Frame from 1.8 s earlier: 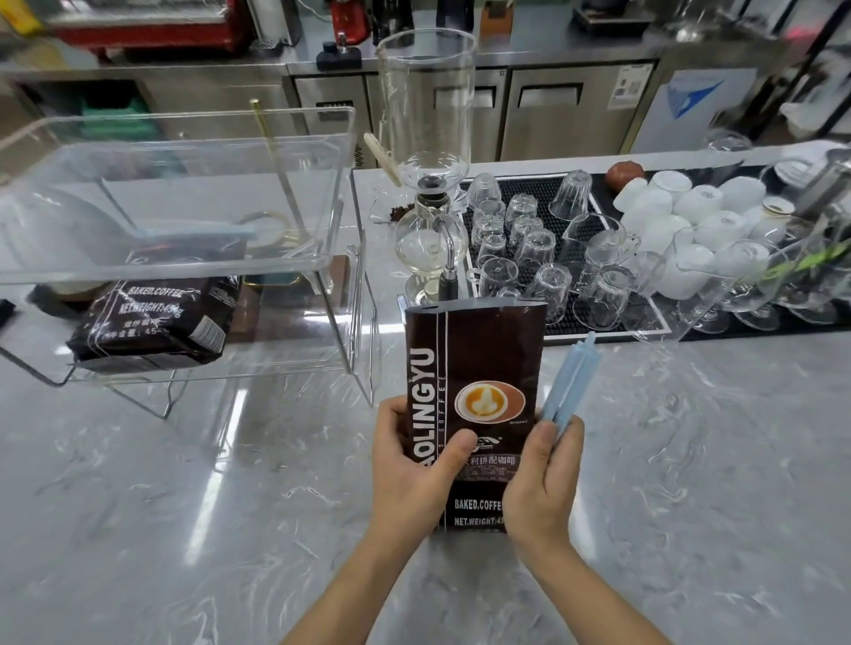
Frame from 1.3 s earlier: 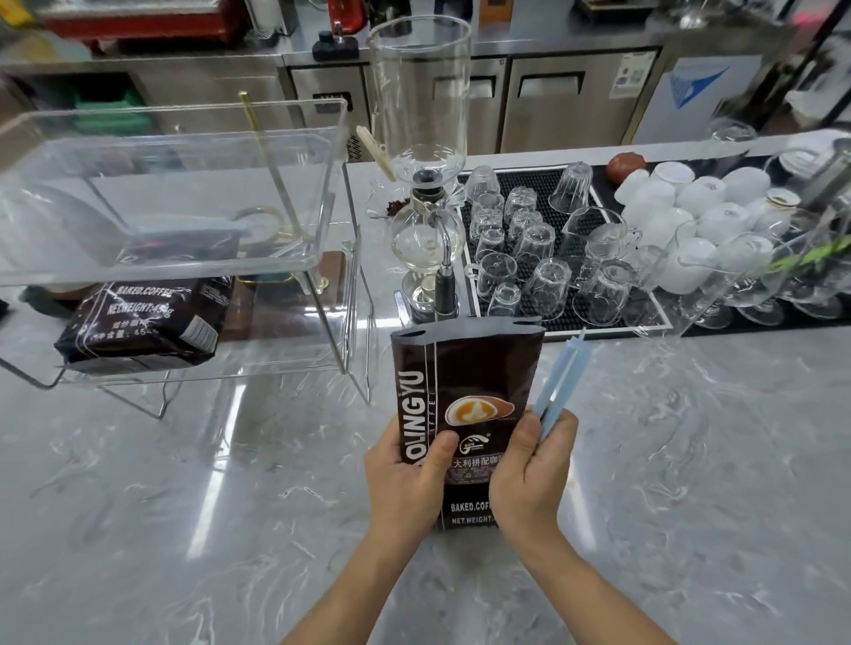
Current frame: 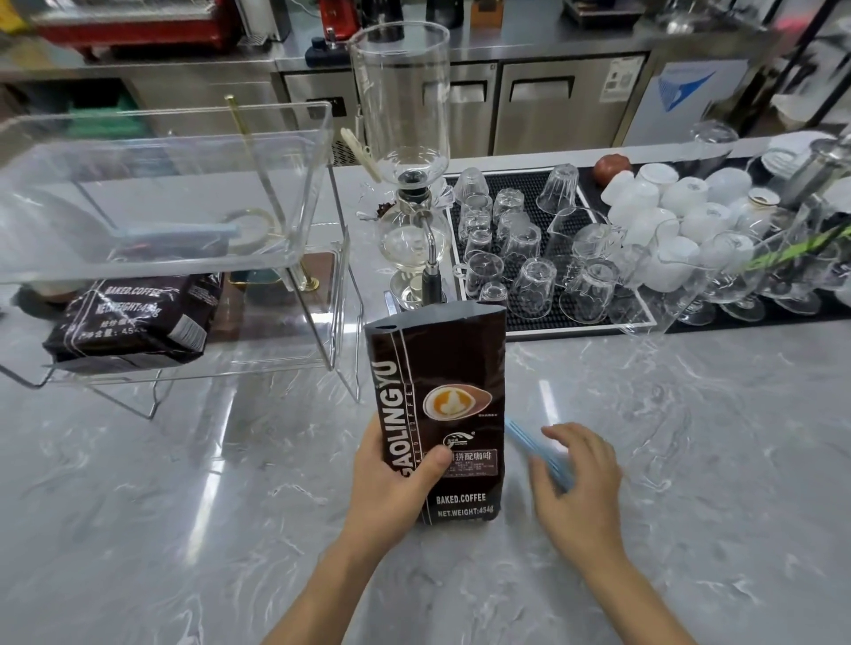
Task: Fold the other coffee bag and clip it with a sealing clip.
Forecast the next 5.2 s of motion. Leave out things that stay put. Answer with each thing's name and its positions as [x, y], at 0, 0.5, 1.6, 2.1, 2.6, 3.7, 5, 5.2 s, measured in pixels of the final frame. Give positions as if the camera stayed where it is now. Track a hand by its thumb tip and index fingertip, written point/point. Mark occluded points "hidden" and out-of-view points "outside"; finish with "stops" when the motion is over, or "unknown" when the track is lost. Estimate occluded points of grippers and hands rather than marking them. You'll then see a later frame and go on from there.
dark brown coffee bag: [445, 414] [448, 418] [471, 504] [473, 499] [474, 495] [469, 496] stops
light blue sealing clip: [541, 455] [500, 428] stops
left hand: [452, 446]/[426, 412] [432, 423]/[428, 420] [433, 486]/[446, 493] unknown
right hand: [531, 459]/[538, 432] [465, 433]/[466, 407] [491, 489]/[494, 483] unknown

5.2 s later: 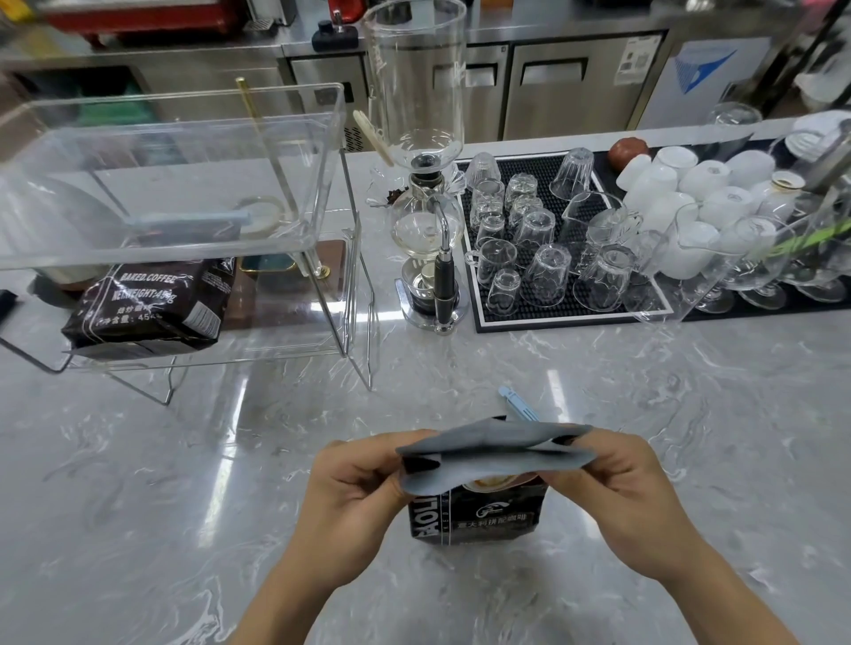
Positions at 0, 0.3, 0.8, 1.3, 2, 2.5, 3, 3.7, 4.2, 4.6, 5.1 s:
dark brown coffee bag: [484, 481] [491, 494] [486, 503] [482, 506] [481, 502] [485, 500] [475, 497] [495, 497] [509, 490] [511, 493] [506, 486]
light blue sealing clip: [527, 412] [527, 412] [527, 412] [527, 412] [527, 412] [527, 412] [527, 412] [527, 412] [527, 412] [527, 412] [573, 412]
left hand: [434, 460]/[451, 433] [406, 462]/[447, 451] [454, 472]/[444, 460] [486, 478]/[487, 458] [453, 479]/[447, 485] [461, 473]/[460, 478] [430, 465]/[440, 468] [437, 461]/[463, 461] [450, 459]/[465, 464] [450, 462]/[465, 462] [447, 456]/[466, 457]
right hand: [532, 454]/[507, 432] [561, 455]/[514, 444] [541, 467]/[524, 452] [485, 483]/[489, 466] [521, 486]/[530, 476] [514, 464]/[491, 475] [502, 462]/[483, 472] [550, 453]/[506, 459] [557, 450]/[521, 454] [554, 446]/[557, 424] [558, 434]/[554, 430]

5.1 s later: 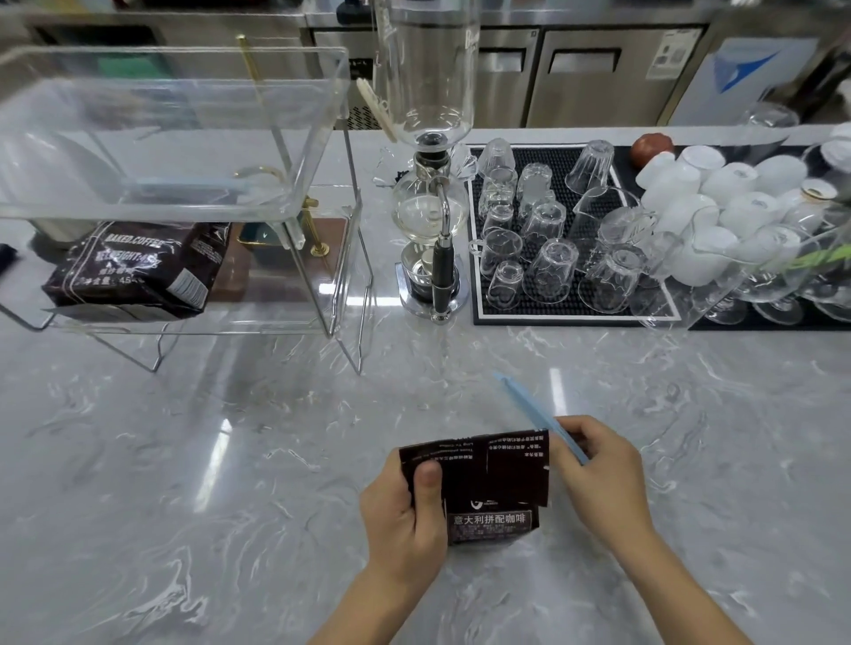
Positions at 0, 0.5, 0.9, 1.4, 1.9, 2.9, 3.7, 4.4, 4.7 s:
dark brown coffee bag: [481, 487] [467, 493] [472, 497] [507, 497] [515, 500] [516, 513] [513, 515] [507, 515] [501, 518]
light blue sealing clip: [545, 419] [528, 447] [572, 431] [589, 439] [599, 474] [548, 492] [535, 490] [529, 497] [516, 507]
left hand: [422, 450]/[444, 453] [416, 434]/[445, 435] [422, 437]/[448, 442] [454, 442]/[480, 435] [463, 444]/[489, 433] [491, 480]/[498, 463] [493, 477]/[497, 453] [468, 488]/[458, 443] [466, 489]/[452, 441]
right hand: [546, 437]/[541, 432] [572, 437]/[553, 434] [616, 408]/[589, 403] [605, 409]/[583, 407] [611, 499]/[557, 431] [540, 493]/[522, 453] [522, 489]/[509, 451] [530, 493]/[516, 457] [536, 495]/[514, 457]

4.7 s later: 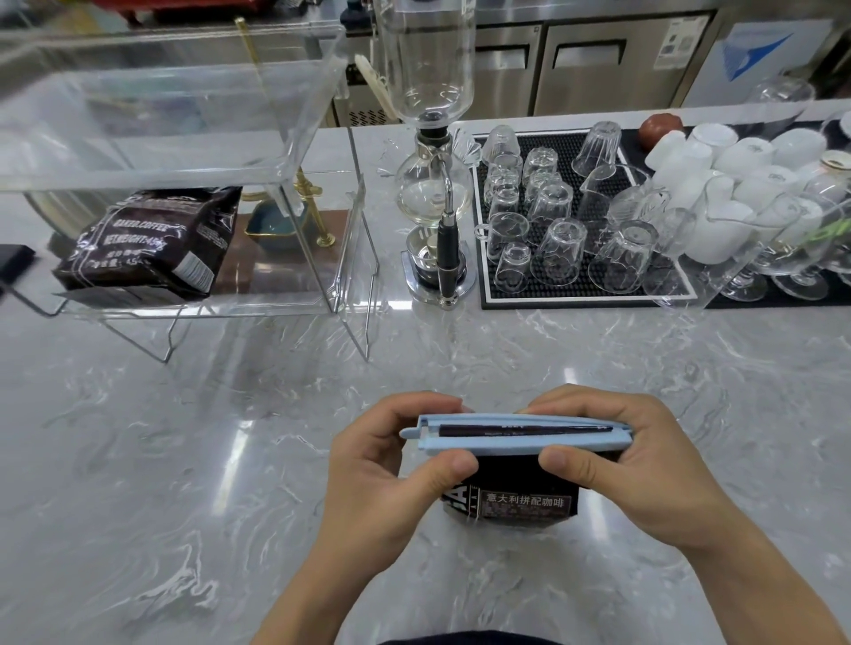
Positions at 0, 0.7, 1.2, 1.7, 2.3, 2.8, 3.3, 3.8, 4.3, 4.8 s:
dark brown coffee bag: [511, 481] [509, 480] [508, 479] [510, 477] [519, 483] [522, 481] [519, 470] [515, 462] [510, 456] [507, 449]
light blue sealing clip: [520, 434] [520, 432] [518, 430] [520, 430] [519, 441] [520, 446] [519, 428] [514, 423] [507, 409] [503, 399]
left hand: [474, 454]/[459, 406] [484, 451]/[463, 415] [468, 439]/[464, 412] [469, 432]/[463, 411] [513, 460]/[496, 428] [513, 458]/[492, 435] [514, 442]/[515, 424] [477, 437]/[490, 429] [473, 434]/[487, 423] [477, 439]/[483, 409]
right hand: [546, 452]/[523, 420] [542, 449]/[520, 418] [538, 443]/[517, 414] [535, 449]/[519, 411] [535, 450]/[543, 391] [539, 449]/[558, 422] [546, 448]/[529, 426] [555, 444]/[538, 418] [547, 450]/[542, 420] [546, 438]/[534, 419]

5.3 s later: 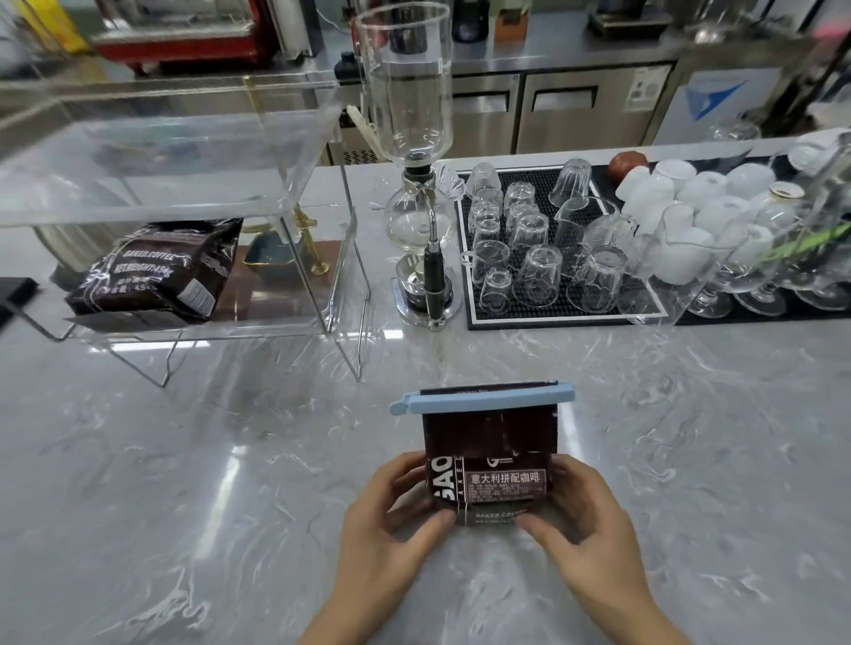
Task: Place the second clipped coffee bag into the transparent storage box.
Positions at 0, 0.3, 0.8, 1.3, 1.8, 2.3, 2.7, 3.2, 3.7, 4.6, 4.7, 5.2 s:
dark brown coffee bag: [489, 455] [480, 446] [426, 422] [269, 446] [150, 440] [99, 391] [147, 326] [189, 264] [191, 229] [201, 228] [206, 231] [210, 240]
light blue sealing clip: [485, 398] [473, 370] [408, 313] [243, 317] [114, 311] [64, 265] [131, 222] [176, 170] [181, 153] [191, 163] [196, 165] [199, 179]
left hand: [448, 513]/[434, 457] [443, 505]/[425, 445] [419, 540]/[364, 411] [300, 577]/[205, 420] [213, 548]/[65, 428] [162, 511]/[82, 382] [184, 429]/[99, 317] [204, 360]/[178, 282] [217, 317]/[185, 291] [239, 316]/[205, 294] [238, 316]/[207, 291] [227, 316]/[236, 273]
right hand: [521, 525]/[536, 462] [511, 512]/[530, 456] [452, 532]/[482, 406] [349, 570]/[344, 426] [270, 547]/[241, 418] [221, 497]/[194, 378] [239, 431]/[248, 315] [255, 354]/[279, 265] [251, 298]/[259, 223] [266, 294]/[245, 212] [275, 304]/[254, 225] [269, 313]/[263, 266]

